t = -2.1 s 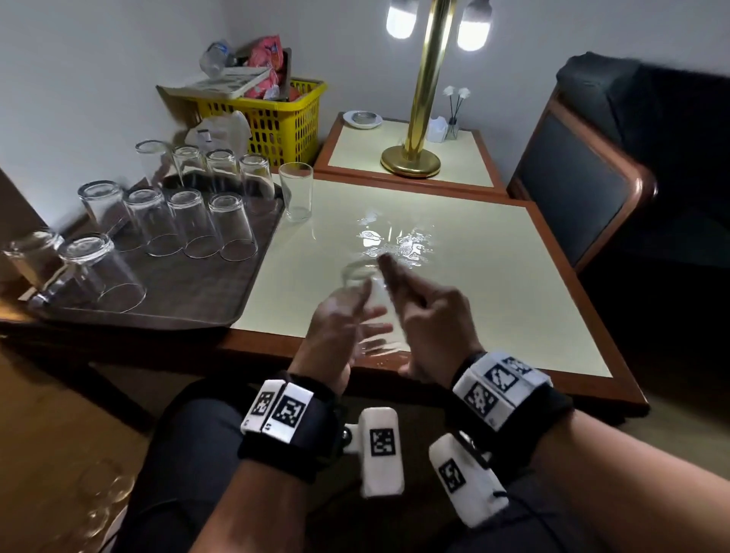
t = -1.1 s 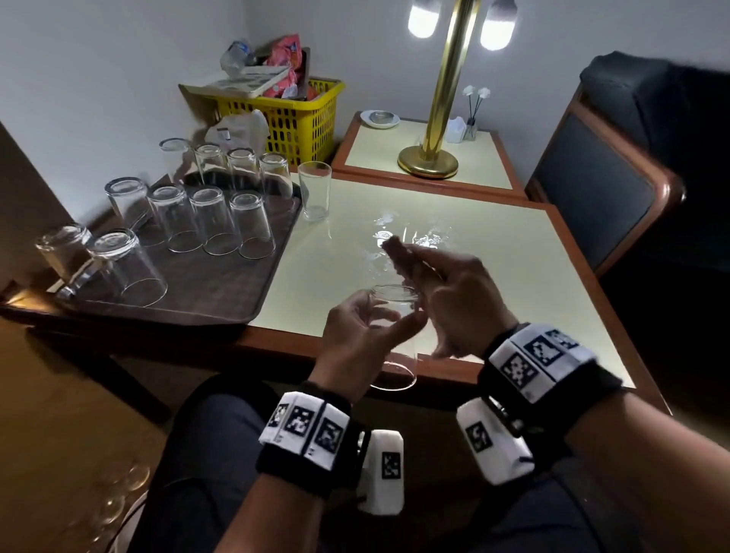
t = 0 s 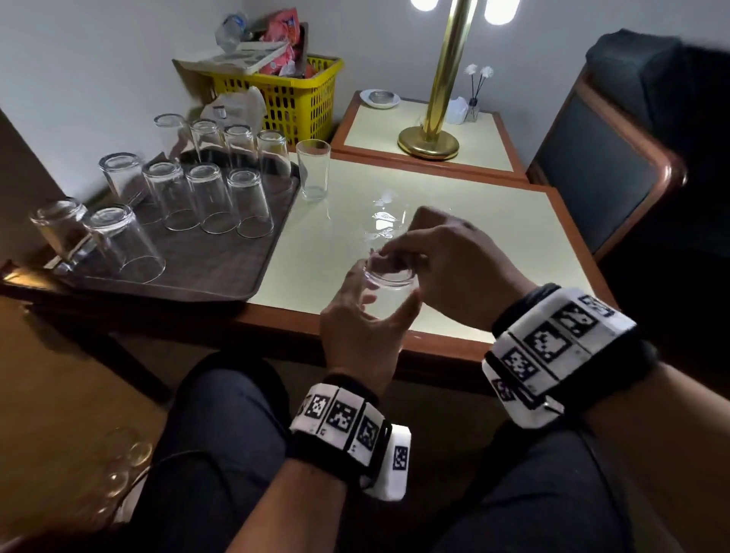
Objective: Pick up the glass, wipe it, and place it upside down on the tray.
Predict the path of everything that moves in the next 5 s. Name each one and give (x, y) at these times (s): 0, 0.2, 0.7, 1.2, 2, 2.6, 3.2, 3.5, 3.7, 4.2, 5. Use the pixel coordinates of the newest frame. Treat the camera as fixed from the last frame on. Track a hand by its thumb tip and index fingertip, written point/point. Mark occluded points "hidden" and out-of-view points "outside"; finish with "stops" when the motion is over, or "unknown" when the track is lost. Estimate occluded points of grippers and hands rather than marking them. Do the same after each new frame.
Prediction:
clear drinking glass: (387, 301) (375, 300) (384, 303) (398, 311) (361, 287) (373, 276) (382, 209) (366, 218) (339, 213) (330, 211) (375, 248)
small brownish cloth: (401, 258) (393, 270) (398, 273) (402, 260) (369, 301) (379, 288) (389, 221) (371, 228) (355, 243) (331, 238) (380, 258)
left hand: (423, 290)/(377, 257) (417, 288)/(373, 260) (424, 291)/(382, 264) (438, 289)/(397, 263) (340, 238)/(330, 275) (365, 237)/(345, 241) (376, 162)/(337, 168) (349, 166)/(320, 175) (338, 180)/(292, 173) (302, 171)/(279, 171) (370, 212)/(343, 223)
right hand: (391, 267)/(372, 253) (384, 277)/(370, 263) (391, 281)/(377, 267) (401, 262)/(381, 253) (376, 336)/(336, 283) (381, 327)/(350, 267) (411, 260)/(336, 211) (397, 268)/(312, 213) (365, 289)/(301, 222) (347, 285)/(281, 205) (397, 292)/(339, 244)

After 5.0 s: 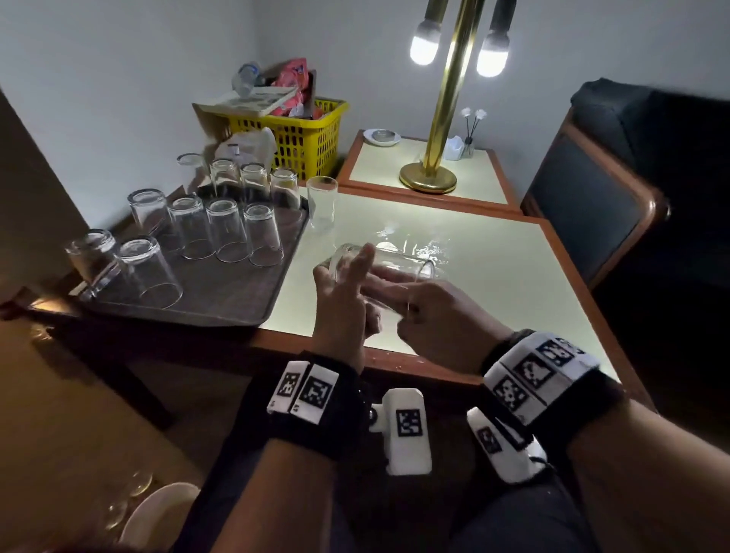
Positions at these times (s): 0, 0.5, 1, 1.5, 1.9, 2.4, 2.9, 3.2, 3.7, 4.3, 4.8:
clear drinking glass: (382, 277) (390, 246) (383, 212) (385, 220) (380, 220) (357, 220) (380, 208) (377, 213) (370, 224) (245, 240) (195, 271)
small brownish cloth: (387, 286) (398, 256) (387, 230) (387, 233) (383, 232) (360, 223) (386, 220) (383, 224) (375, 238) (332, 290) (348, 312)
left hand: (378, 246)/(352, 254) (389, 214)/(363, 227) (378, 191)/(360, 189) (379, 193)/(358, 205) (377, 191)/(364, 202) (349, 191)/(339, 201) (378, 180)/(359, 201) (372, 186)/(353, 194) (367, 204)/(350, 205) (254, 203)/(226, 215) (217, 257)/(170, 244)
right hand: (402, 318)/(350, 274) (412, 285)/(353, 247) (390, 267)/(356, 209) (393, 263)/(361, 211) (377, 263)/(358, 216) (372, 248)/(330, 212) (389, 245)/(352, 204) (394, 251)/(348, 217) (375, 271)/(347, 222) (346, 291)/(321, 276) (379, 323)/(344, 308)

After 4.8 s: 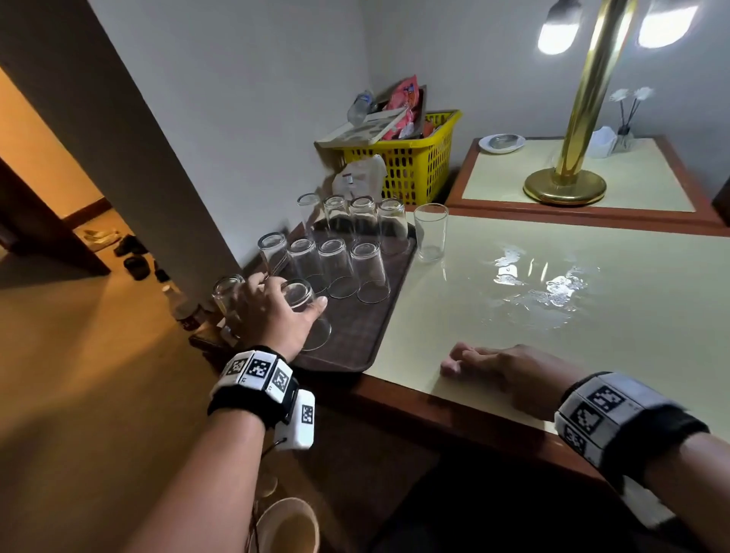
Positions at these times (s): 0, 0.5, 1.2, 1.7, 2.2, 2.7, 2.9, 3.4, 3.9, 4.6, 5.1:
clear drinking glass: (431, 233) (431, 233) (431, 233) (429, 225) (465, 217) (554, 325) (524, 302) (531, 295) (561, 301) (526, 299) (520, 306)
small brownish cloth: (460, 363) (461, 362) (663, 346) (656, 345) (655, 345) (611, 269) (565, 299) (575, 305) (605, 308) (567, 311) (558, 310)
left hand: (325, 301)/(286, 288) (334, 304)/(289, 286) (468, 239)/(424, 238) (462, 222)/(411, 229) (481, 185)/(457, 210) (554, 313)/(535, 299) (519, 261)/(529, 291) (518, 251)/(533, 284) (577, 270)/(557, 283) (523, 260)/(533, 293) (515, 258)/(522, 287)
right hand: (499, 380)/(456, 357) (498, 378)/(460, 367) (705, 379)/(661, 340) (666, 383)/(649, 327) (663, 361)/(652, 341) (637, 268)/(616, 240) (561, 289)/(541, 272) (566, 287)/(562, 254) (602, 262)/(588, 247) (562, 285)/(555, 263) (558, 284)/(549, 263)

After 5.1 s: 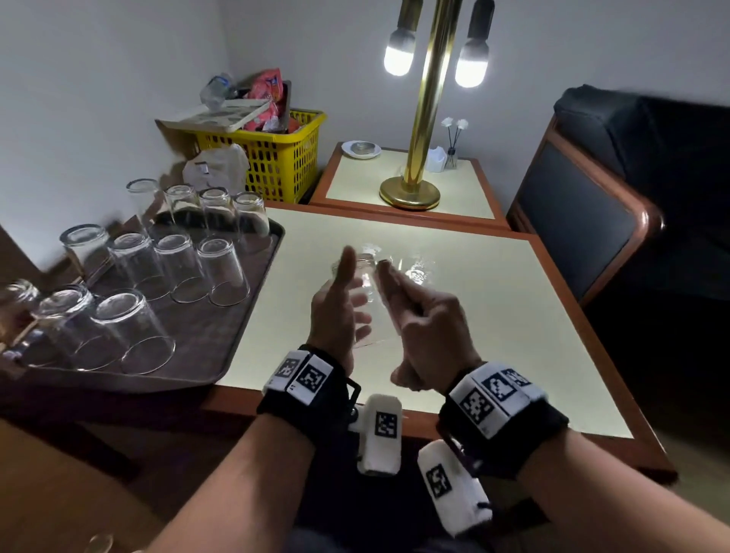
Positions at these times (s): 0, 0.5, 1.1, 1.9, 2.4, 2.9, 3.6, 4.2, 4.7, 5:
clear drinking glass: (367, 298) (376, 324) (368, 319) (371, 328) (353, 334) (323, 319) (364, 331) (365, 336) (334, 330) (334, 328)
small brownish cloth: (396, 299) (399, 307) (393, 306) (395, 315) (379, 322) (366, 322) (389, 311) (388, 311) (362, 326) (365, 325)
left hand: (360, 253)/(370, 281) (372, 291)/(369, 305) (358, 279)/(362, 295) (365, 290)/(367, 307) (336, 293)/(352, 315) (301, 279)/(331, 294) (349, 291)/(363, 303) (347, 292)/(363, 312) (312, 290)/(337, 311) (317, 287)/(338, 308)
right hand: (394, 275)/(389, 257) (390, 281)/(382, 262) (385, 282)/(378, 260) (383, 285)/(371, 273) (368, 300)/(359, 283) (358, 307)/(347, 286) (378, 292)/(373, 270) (376, 293)/(370, 274) (352, 309)/(345, 285) (355, 307)/(349, 287)

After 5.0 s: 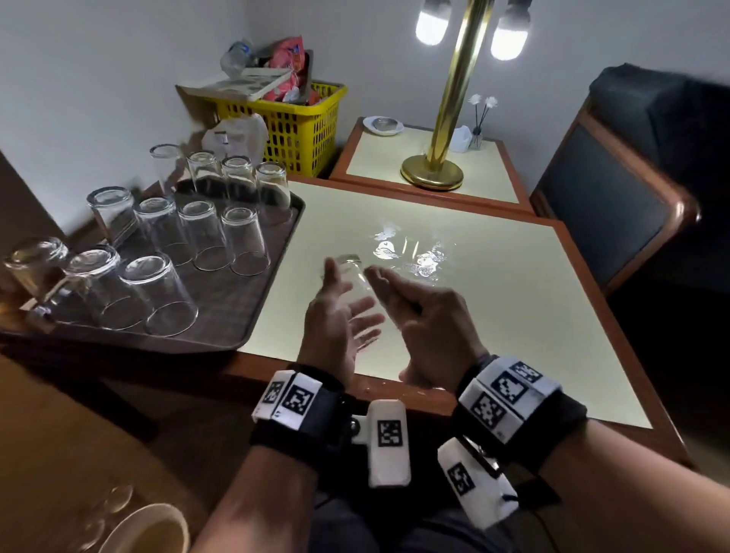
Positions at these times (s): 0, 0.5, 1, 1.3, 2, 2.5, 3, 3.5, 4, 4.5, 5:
clear drinking glass: (359, 300) (366, 293) (387, 297) (388, 292) (362, 282) (384, 295) (361, 290) (364, 291) (387, 294) (374, 296) (358, 290)
small brownish cloth: (391, 299) (394, 292) (414, 286) (415, 280) (393, 283) (413, 280) (396, 294) (397, 290) (413, 285) (398, 286) (393, 291)
left hand: (344, 258)/(363, 281) (353, 248)/(366, 266) (380, 264)/(378, 273) (380, 262)/(381, 275) (357, 236)/(366, 264) (380, 258)/(377, 270) (341, 255)/(365, 277) (355, 243)/(369, 272) (382, 259)/(381, 275) (362, 255)/(371, 278) (350, 250)/(361, 272)
right hand: (383, 280)/(376, 259) (396, 269)/(386, 250) (409, 256)/(403, 236) (407, 253)/(403, 233) (393, 257)/(384, 236) (405, 252)/(398, 234) (387, 276)/(380, 253) (395, 273)/(387, 250) (408, 259)/(397, 247) (389, 260)/(383, 243) (387, 270)/(382, 251)

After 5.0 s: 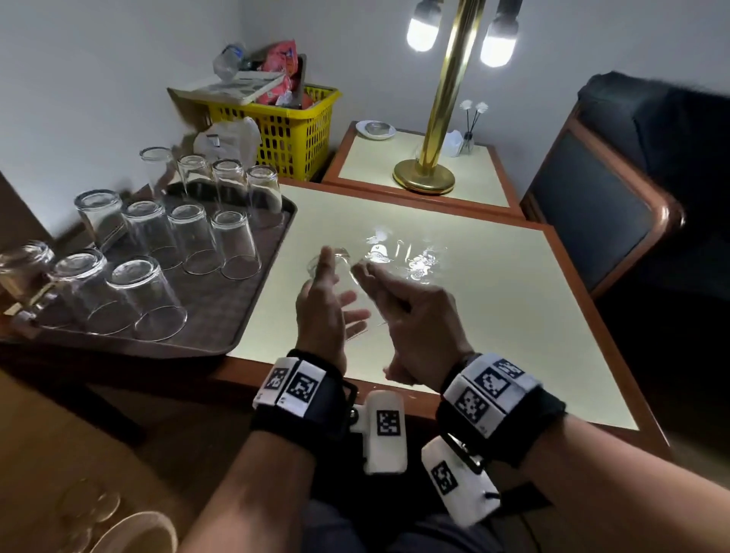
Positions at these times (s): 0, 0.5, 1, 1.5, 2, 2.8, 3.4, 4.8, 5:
clear drinking glass: (348, 294) (377, 300) (381, 301) (362, 300) (360, 287) (376, 296) (367, 294) (363, 305) (376, 300)
small brownish cloth: (382, 295) (400, 292) (407, 289) (391, 301) (391, 290) (402, 286) (390, 285) (375, 275) (386, 264)
left hand: (339, 254)/(351, 276) (364, 252)/(371, 284) (382, 271)/(378, 284) (347, 258)/(359, 277) (357, 243)/(361, 268) (375, 263)/(372, 279) (362, 249)/(363, 274) (397, 304)/(354, 266) (402, 304)/(357, 262)
right hand: (376, 275)/(371, 256) (396, 265)/(392, 247) (397, 257)/(390, 249) (381, 276)/(376, 259) (386, 266)/(380, 249) (390, 251)/(383, 243) (386, 258)/(373, 248) (375, 279)/(354, 271) (376, 268)/(361, 263)

